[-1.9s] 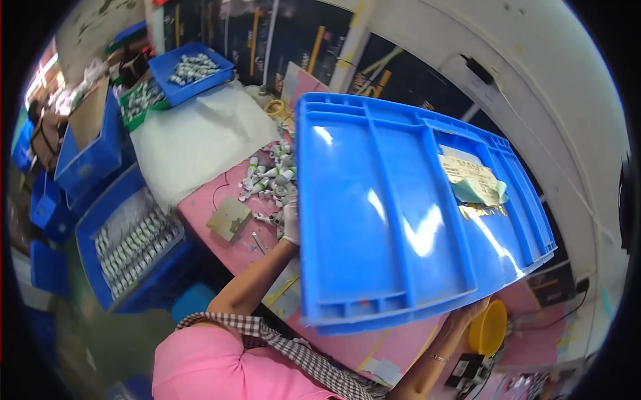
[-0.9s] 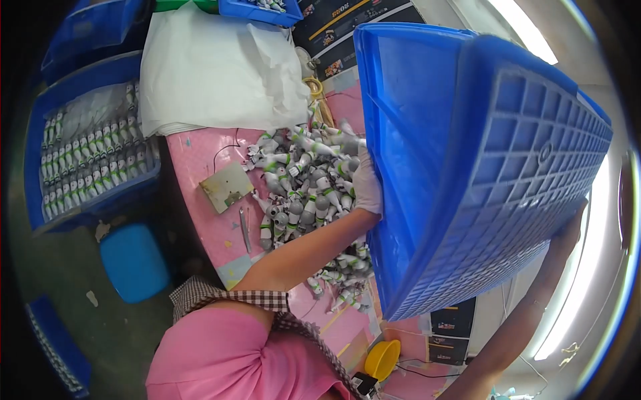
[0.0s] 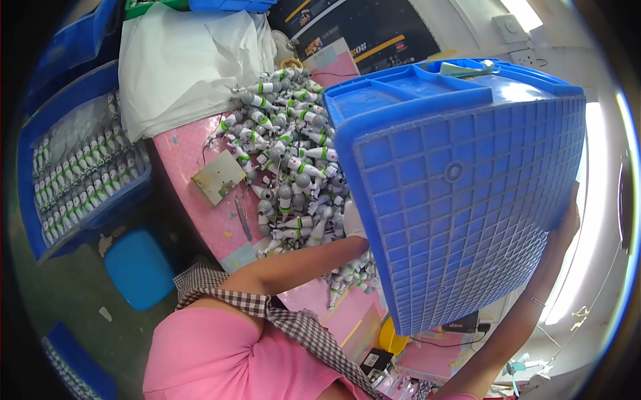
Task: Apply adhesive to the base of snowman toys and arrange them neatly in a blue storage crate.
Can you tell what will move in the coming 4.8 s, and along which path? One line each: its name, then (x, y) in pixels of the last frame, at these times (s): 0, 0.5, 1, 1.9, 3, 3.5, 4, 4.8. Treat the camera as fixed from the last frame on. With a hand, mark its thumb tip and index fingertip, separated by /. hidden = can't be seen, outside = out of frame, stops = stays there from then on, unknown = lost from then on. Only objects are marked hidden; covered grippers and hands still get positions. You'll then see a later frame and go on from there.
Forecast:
blue plastic crate with paper label: (456, 190) (447, 253) (419, 356) outside outside hidden hidden hidden
left hand: (368, 182)/(377, 189) (371, 229)/(365, 230) (362, 280)/(367, 286) outside outside unknown
right hand: (574, 181)/(562, 186) (555, 262)/(543, 268) (478, 394)/(475, 386) unknown

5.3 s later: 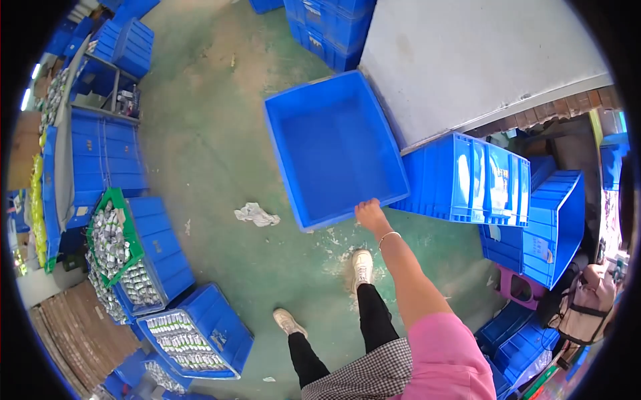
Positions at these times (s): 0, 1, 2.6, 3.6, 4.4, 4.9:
blue plastic crate: (463, 180) (466, 185) (341, 172) (335, 140) hidden hidden
left hand: outside (326, 343)/(332, 344) (287, 241)/(279, 226) (363, 378)/(363, 374) outside outside
right hand: (360, 212)/(360, 210) (481, 217)/(476, 197) (422, 211)/(429, 214) (439, 283)/(433, 280) outside unknown

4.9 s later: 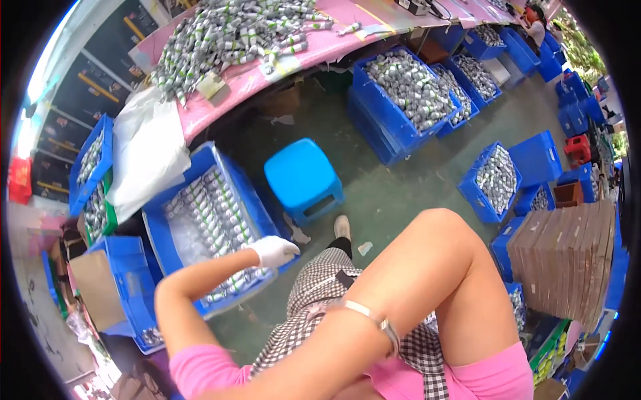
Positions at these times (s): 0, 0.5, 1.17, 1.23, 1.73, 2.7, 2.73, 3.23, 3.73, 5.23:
white, green and grey toy part: hidden hidden hidden hidden (203, 90) (209, 82) (209, 82) (213, 78) (195, 78) (205, 109)
left hand: (291, 255)/(297, 253) (317, 176)/(317, 178) (302, 180)/(304, 187) (286, 174)/(288, 181) (181, 116)/(184, 122) (229, 85)/(217, 79) (228, 84)/(217, 78) (207, 77)/(205, 77) (196, 77)/(193, 71) (191, 102)/(190, 102)
right hand: outside (416, 119)/(415, 118) (375, 127)/(382, 128) (367, 124)/(373, 124) (253, 74)/(251, 73) (242, 76)/(244, 74) (243, 75)/(245, 73) (248, 71)/(246, 69) (252, 77)/(247, 75) (250, 71)/(255, 69)

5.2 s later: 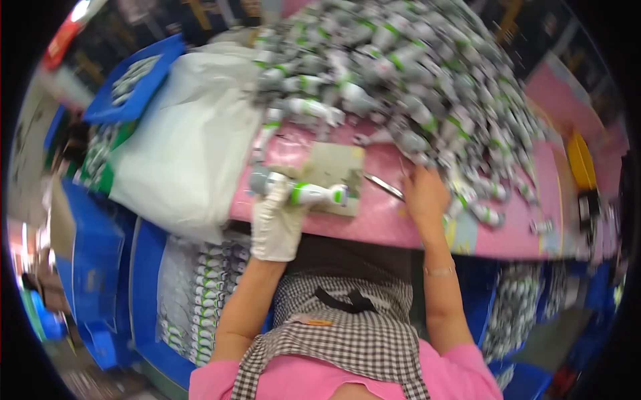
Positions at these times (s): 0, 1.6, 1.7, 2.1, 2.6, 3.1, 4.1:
white, green and grey toy part: (298, 192) (214, 137) (213, 138) (223, 120) (311, 231) (352, 238) (352, 239)
thin wooden swab stick: hidden hidden hidden (249, 12) (432, 212) (385, 245) (385, 246)
left hand: (277, 183)/(278, 172) (200, 126)/(199, 129) (200, 127)/(199, 130) (214, 111)/(213, 115) (301, 227)/(306, 214) (354, 234)/(355, 230) (352, 231)/(351, 225)
right hand: (411, 177)/(419, 178) (258, 21)/(257, 21) (257, 21)/(256, 21) (254, 12)/(256, 12) (432, 219)/(430, 211) (382, 259)/(386, 247) (386, 258)/(387, 249)

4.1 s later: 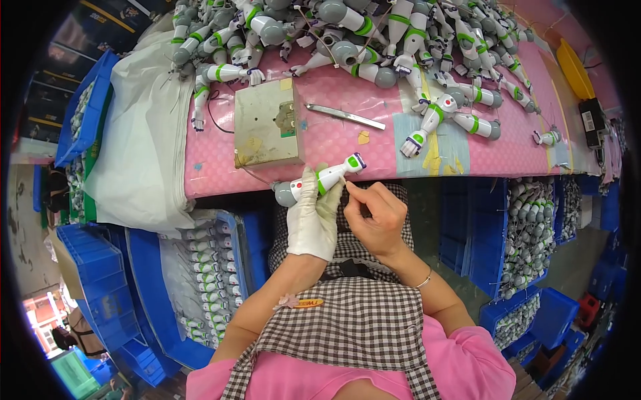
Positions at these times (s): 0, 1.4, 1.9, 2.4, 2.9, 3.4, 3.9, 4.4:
white, green and grey toy part: (319, 181) (263, 201) (294, 222) (260, 180) (267, 183) (263, 173) (272, 182) (185, 264)
thin wooden swab stick: (346, 181) (363, 105) stops
left hand: (306, 172)/(309, 165) (238, 173)/(276, 159) (275, 197)/(313, 200) (261, 164)/(272, 170) (258, 165)/(284, 161) (267, 156)/(278, 155) (293, 176)/(293, 165) (170, 260)/(175, 261)
right hand: (355, 195)/(352, 184) (308, 138)/(299, 124) (311, 121)/(299, 121) (310, 114)/(309, 122) (310, 123)/(311, 120) (311, 120)/(321, 117) (333, 91)/(334, 94) (381, 118)/(380, 100)

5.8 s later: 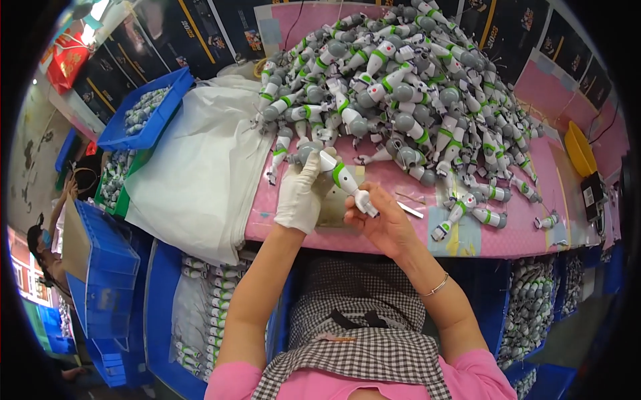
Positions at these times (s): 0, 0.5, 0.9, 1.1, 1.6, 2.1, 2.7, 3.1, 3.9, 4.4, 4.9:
white, green and grey toy part: (335, 172) (347, 207) (350, 217) (362, 234) (340, 243) (372, 252) (375, 252) (374, 252) (364, 254) (343, 262) (352, 270)
thin wooden swab stick: (410, 198) (410, 198) (410, 198) (410, 198) (410, 198) (397, 241) (391, 250) (392, 248) (413, 222) (398, 207) (398, 207)
left hand: (311, 154)/(322, 149) (315, 178)/(352, 174) (364, 228)/(352, 202) (369, 246)/(362, 211) (355, 255)/(345, 236) (373, 265)/(368, 236) (371, 266)/(369, 237) (371, 265)/(370, 236) (371, 265)/(364, 238) (358, 268)/(348, 253) (368, 283)/(352, 264)
right hand: (370, 191)/(360, 189) (365, 254)/(355, 242) (361, 267)/(356, 254) (398, 217)/(383, 209) (405, 220)/(407, 217) (398, 244)/(400, 239) (391, 255)/(392, 253) (392, 255)/(393, 252) (405, 223)/(404, 221) (394, 240)/(386, 238) (382, 214)/(375, 215)

